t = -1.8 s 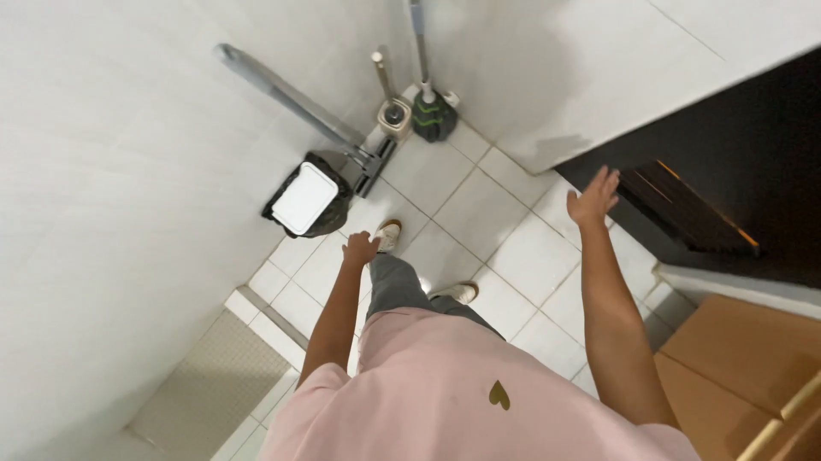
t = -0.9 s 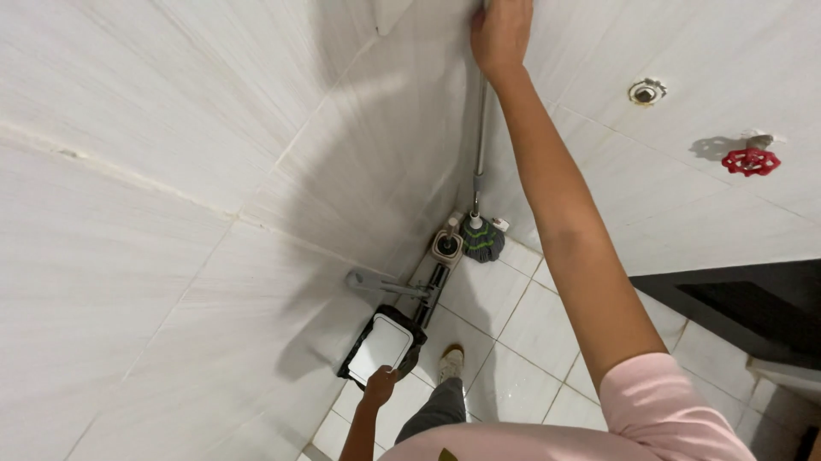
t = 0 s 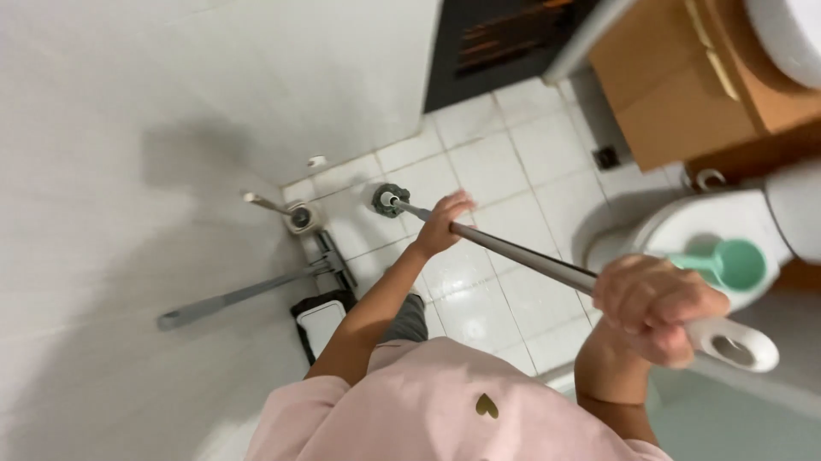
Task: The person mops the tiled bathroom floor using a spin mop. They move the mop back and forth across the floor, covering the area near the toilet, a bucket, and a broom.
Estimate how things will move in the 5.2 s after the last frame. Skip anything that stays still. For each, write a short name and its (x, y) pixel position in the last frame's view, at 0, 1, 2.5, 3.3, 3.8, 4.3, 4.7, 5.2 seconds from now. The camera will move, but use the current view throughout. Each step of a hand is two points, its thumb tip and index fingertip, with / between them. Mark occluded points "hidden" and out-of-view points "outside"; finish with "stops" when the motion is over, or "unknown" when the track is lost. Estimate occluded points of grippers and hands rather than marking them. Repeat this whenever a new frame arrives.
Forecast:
spin mop with green-grey head and metal handle: (431, 218) (497, 373) (515, 283) (518, 388) (511, 377) (531, 280) (578, 219) (548, 290)
left hand: (472, 232)/(465, 203) (514, 423)/(517, 415) (468, 349)/(471, 310) outside/(520, 452) (507, 428)/(514, 428) (507, 345)/(532, 340) (521, 300)/(550, 271) (558, 375)/(561, 349)
right hand: (669, 331)/(661, 331) outside (511, 452)/(527, 417) outside outside (515, 427)/(527, 401) (548, 307)/(562, 291) outside/(570, 451)

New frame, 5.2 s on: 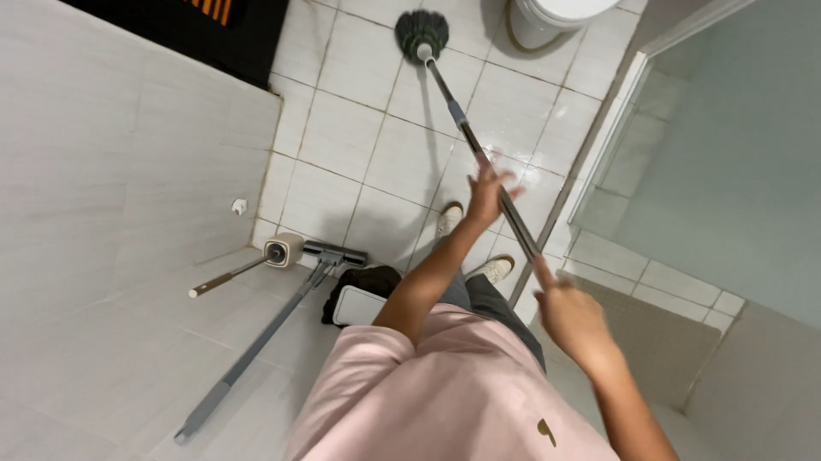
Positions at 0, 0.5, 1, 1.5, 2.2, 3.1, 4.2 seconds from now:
spin mop with green-grey head and metal handle: (464, 125) (530, 233) (507, 185) (483, 42) (498, 90) (500, 229) (418, 8)
left hand: (523, 191)/(506, 169) (593, 306)/(579, 312) (544, 252)/(530, 259) (500, 124)/(497, 119) (528, 172)/(523, 171) (549, 306)/(544, 304) (459, 109)/(451, 111)
right hand: (544, 299)/(541, 260) (634, 442)/(638, 404) (565, 351)/(569, 327) (513, 188)/(513, 162) (543, 267)/(546, 232) (591, 414)/(598, 384) (474, 126)/(456, 130)

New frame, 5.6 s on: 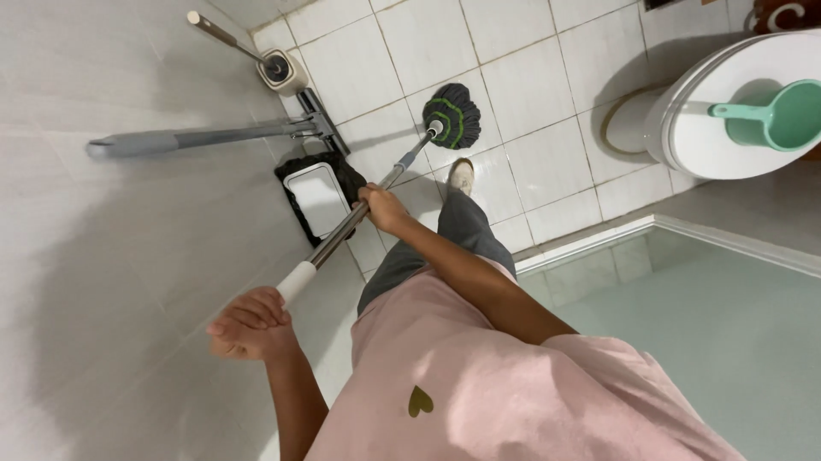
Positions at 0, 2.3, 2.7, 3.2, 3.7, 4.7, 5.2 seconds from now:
spin mop with green-grey head and metal handle: (402, 166) (420, 47) outside (497, 7) (303, 93) outside outside
left hand: (210, 335)/(257, 333) (247, 206)/(258, 214) (432, 41)/(439, 75) (213, 142)/(221, 167) unknown
right hand: (368, 213)/(362, 202) (371, 120)/(371, 119) (503, 72)/(501, 68) (419, 96)/(425, 90) (266, 178)/(268, 178) (436, 35)/(444, 36) outside

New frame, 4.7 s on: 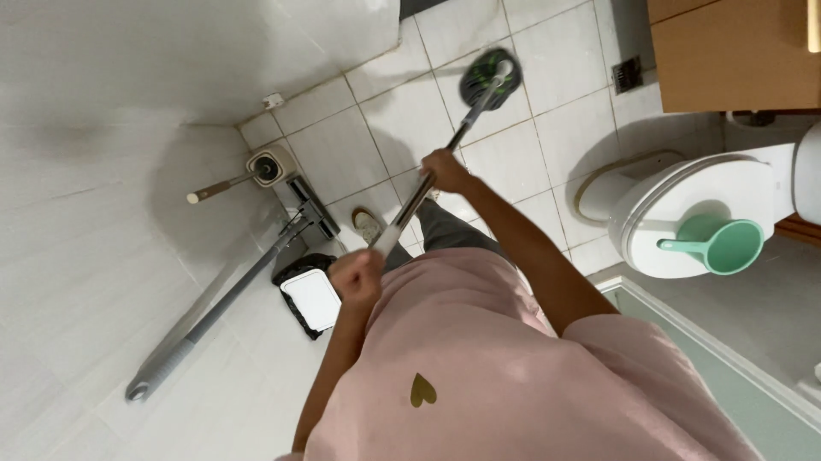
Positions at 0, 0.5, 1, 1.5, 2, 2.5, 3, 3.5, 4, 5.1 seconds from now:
spin mop with green-grey head and metal handle: (466, 125) (529, 96) (346, 178) (334, 189) (449, 153) (556, 132) (456, 186) (410, 216) (532, 178) (404, 203)
left hand: (367, 259)/(373, 281) (404, 196)/(411, 223) outside/(40, 456) (79, 356)/(128, 369) (314, 261)/(321, 271) (457, 207)/(455, 241) (169, 396)/(188, 410) (258, 328)/(253, 348) (444, 264)/(426, 282) (186, 398)/(196, 411)
right hand: (419, 180)/(426, 179) (463, 135)/(482, 139) (294, 244)/(292, 238) (297, 237)/(282, 227) (399, 179)/(400, 178) (493, 163)/(498, 160) (378, 224)/(369, 223) (354, 234)/(362, 240) (469, 198)/(483, 193) (357, 238)/(344, 236)

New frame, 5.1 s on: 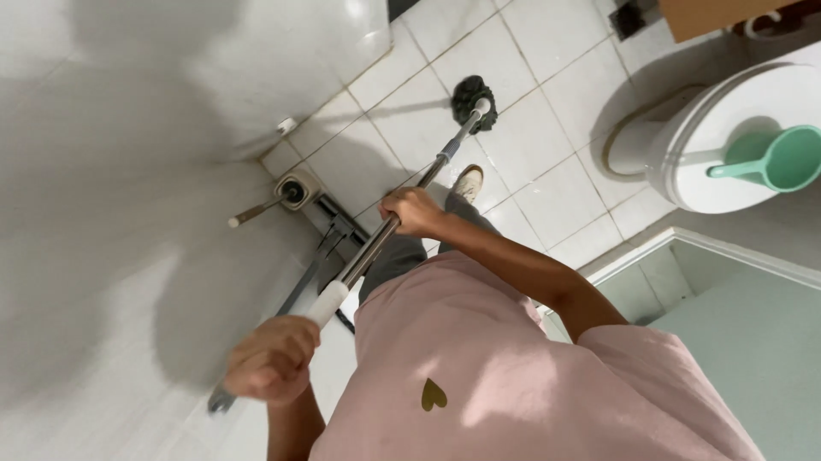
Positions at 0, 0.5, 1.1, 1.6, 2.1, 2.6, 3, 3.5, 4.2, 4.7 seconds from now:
spin mop with green-grey head and metal handle: (443, 158) (463, 143) (601, 57) (538, 59) (340, 155) (351, 112) (439, 38) outside outside outside
left hand: (280, 356)/(289, 377) (369, 270)/(377, 285) (568, 154)/(543, 176) (381, 231)/(392, 259) (240, 434)/(207, 456) (226, 283)/(255, 307) (315, 148)/(333, 190) (471, 30)/(467, 87) outside/(440, 34) (424, 2)/(430, 62)
right hand: (399, 218)/(386, 218) (417, 184)/(428, 189) (544, 122)/(552, 115) (474, 159)/(457, 158) (328, 259)/(325, 258) (327, 189)/(342, 187) (386, 118)/(406, 119) (474, 70)/(493, 72) (493, 1)/(504, 7) (446, 22)/(454, 27)

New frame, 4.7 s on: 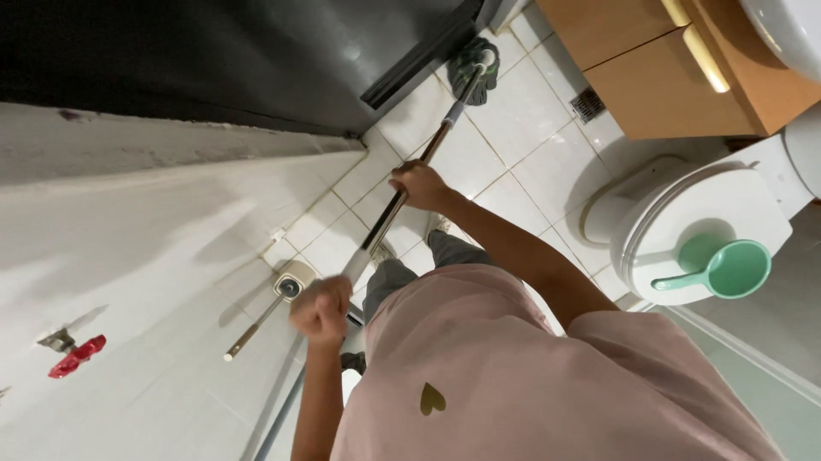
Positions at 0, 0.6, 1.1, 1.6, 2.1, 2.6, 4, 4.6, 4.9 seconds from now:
spin mop with green-grey head and metal handle: (449, 122) (567, 146) (506, 161) (381, 271) (417, 293) (483, 312) (548, 225) (507, 275) (484, 273)
left hand: (323, 302)/(341, 320) (460, 210)/(456, 234) (333, 281)/(331, 304) outside (280, 422)/(284, 411) outside/(422, 448) (474, 318)/(461, 309) (453, 262)/(476, 224) (468, 272)/(481, 266)
right hand: (391, 188)/(399, 190) (507, 178)/(510, 177) (423, 203)/(439, 210) (326, 294)/(333, 296) (370, 288)/(373, 291) (454, 274)/(450, 288) (449, 269)/(486, 262) (420, 325)/(426, 335) outside/(405, 420)

